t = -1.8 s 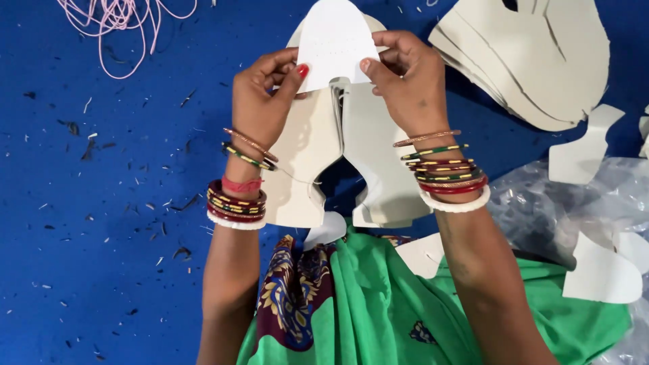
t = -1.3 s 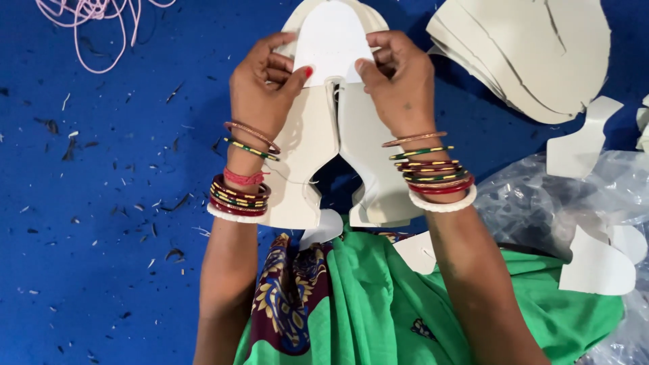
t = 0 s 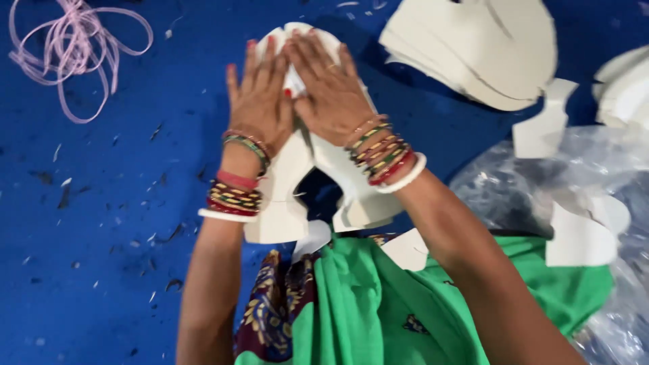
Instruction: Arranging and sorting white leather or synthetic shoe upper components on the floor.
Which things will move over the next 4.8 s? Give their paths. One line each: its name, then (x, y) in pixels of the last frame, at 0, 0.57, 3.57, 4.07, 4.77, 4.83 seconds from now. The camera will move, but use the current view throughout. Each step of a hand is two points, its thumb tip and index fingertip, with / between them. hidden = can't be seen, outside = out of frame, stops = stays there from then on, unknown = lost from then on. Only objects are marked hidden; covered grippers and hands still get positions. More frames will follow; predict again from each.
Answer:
white toe cap piece: (294, 73) (316, 66) stops
bunch of white cut pieces: hidden hidden (476, 294) (485, 271) (499, 278) (502, 280)
left hand: (288, 98)/(283, 53) (176, 136)/(184, 80) (329, 169)/(349, 167) (420, 309)/(462, 297) (422, 310)/(440, 306) (422, 310)/(439, 306)
right hand: (300, 99)/(292, 44) (496, 79)/(527, 59) (474, 303)/(503, 288) (466, 284)/(502, 265) (483, 303)/(511, 279) (490, 301)/(514, 285)

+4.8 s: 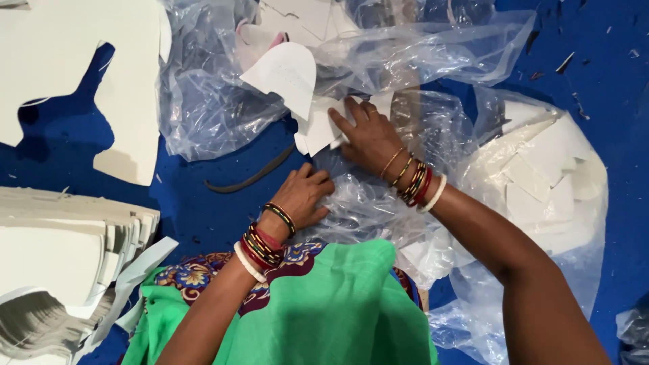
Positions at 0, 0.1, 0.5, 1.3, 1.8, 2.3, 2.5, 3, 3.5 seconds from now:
bunch of white cut pieces: (327, 122) (329, 120) (369, 99) outside (270, 5) (293, 36) stops
white toe cap piece: (285, 74) (285, 74) (285, 74) (285, 74) (285, 74) (274, 129) (306, 114) outside (302, 22)
clear plastic bag: (309, 56) (309, 56) (309, 56) (309, 56) (309, 56) (317, 54) (340, 51) (345, 13) outside
left hand: (326, 212)/(330, 193) (326, 213)/(330, 194) (322, 213)/(324, 196) (335, 206)/(336, 169) (234, 176)/(229, 150) (231, 193)/(228, 182) (218, 185)/(215, 183) (241, 175)/(214, 164) (264, 94)/(228, 31)
right hand: (346, 148)/(333, 110) (347, 140)/(338, 111) (391, 96)/(394, 102) outside outside (283, 139)/(277, 112) (315, 111)/(311, 97) (348, 30)/(353, 7) (322, 59)/(322, 30)

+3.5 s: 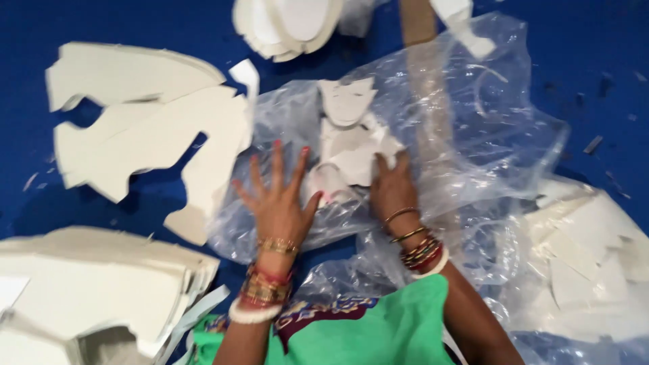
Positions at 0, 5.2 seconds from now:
clear plastic bag: (380, 157) (333, 155)
left hand: (322, 194)/(306, 150) outside

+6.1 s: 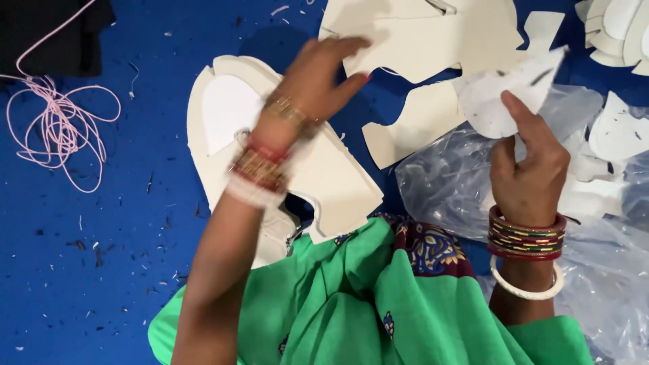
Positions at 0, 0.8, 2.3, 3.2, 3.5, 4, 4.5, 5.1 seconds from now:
white toe cap piece: (507, 93) (536, 98) (185, 142) (215, 221) (225, 225) (216, 232) (227, 224) (227, 261)
cream shoe upper: (431, 46) (432, 50) (120, 214) stops
left hand: (363, 80)/(365, 40) (327, 95)/(329, 54) (182, 180)/(172, 165) (171, 242)/(163, 236) (58, 283)/(18, 285) (177, 256)/(178, 247) (65, 322)/(6, 339) (203, 258)/(197, 240)
right hand: (510, 146)/(508, 98) (542, 123)/(578, 93) (202, 138)/(195, 122) (250, 209)/(238, 227) (252, 213)/(242, 229) (246, 221)/(239, 235) (255, 220)/(243, 233) (235, 241)/(225, 217)

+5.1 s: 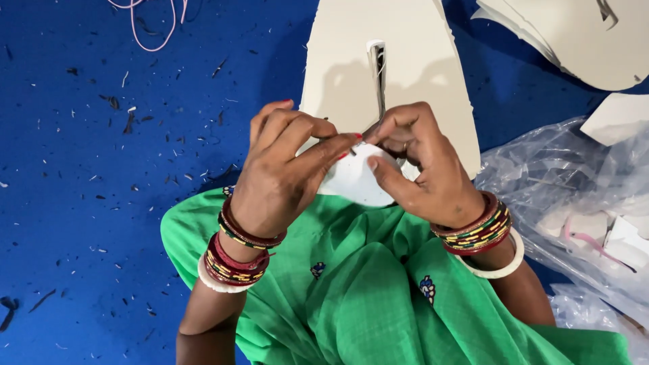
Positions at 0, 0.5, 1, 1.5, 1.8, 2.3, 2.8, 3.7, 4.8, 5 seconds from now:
white toe cap piece: (361, 176) (361, 164) (344, 171) (351, 160) (356, 137) outside outside outside outside outside
left hand: (337, 160)/(353, 138) (229, 118)/(205, 86) (275, 145)/(245, 92) (232, 131)/(199, 100) (251, 149)/(153, 91) (350, 57)/(347, 40) (349, 21)/outside (359, 21)/outside (354, 33)/outside (348, 32)/outside
right hand: (373, 161)/(383, 131) (383, 153)/(387, 129) (378, 166)/(356, 160) (397, 166)/(358, 148) (393, 165)/(368, 129) (426, 29)/(437, 2) outside (405, 5)/outside (374, 0)/outside (346, 22)/outside

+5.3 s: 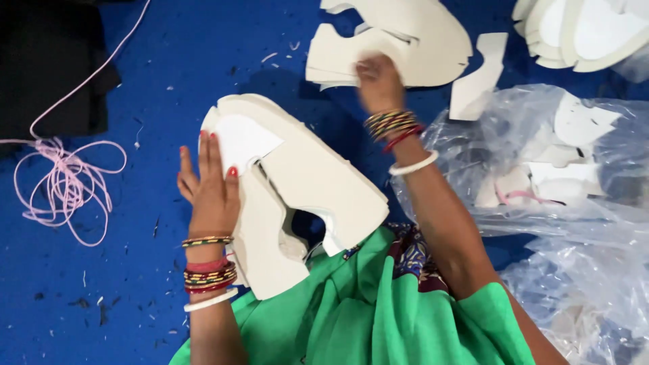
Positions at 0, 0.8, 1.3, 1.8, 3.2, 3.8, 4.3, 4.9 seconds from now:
cream shoe upper: (401, 43) (469, 44) (265, 176) (271, 168) (274, 162) stops
white toe cap piece: hidden hidden hidden hidden (400, 148) (350, 191) (232, 203) (226, 123)
speckled white toe cap piece: (583, 121) (583, 121) (583, 121) (583, 121) (398, 130) (391, 155) (380, 119) (367, 116)
left hand: (235, 174)/(214, 137) (218, 164)/(160, 134) (224, 208)/(209, 191) (287, 217)/(208, 180) (381, 234)/(372, 182) (334, 217)/(329, 207) (221, 219)/(206, 199) (217, 150)/(208, 138)
right hand: (356, 66)/(356, 74) (490, 20)/outside (252, 92)/(254, 74) (237, 164)/(223, 113) (413, 190)/(450, 149) (423, 189)/(419, 168) (391, 150)/(384, 121) (252, 119)/(249, 105)

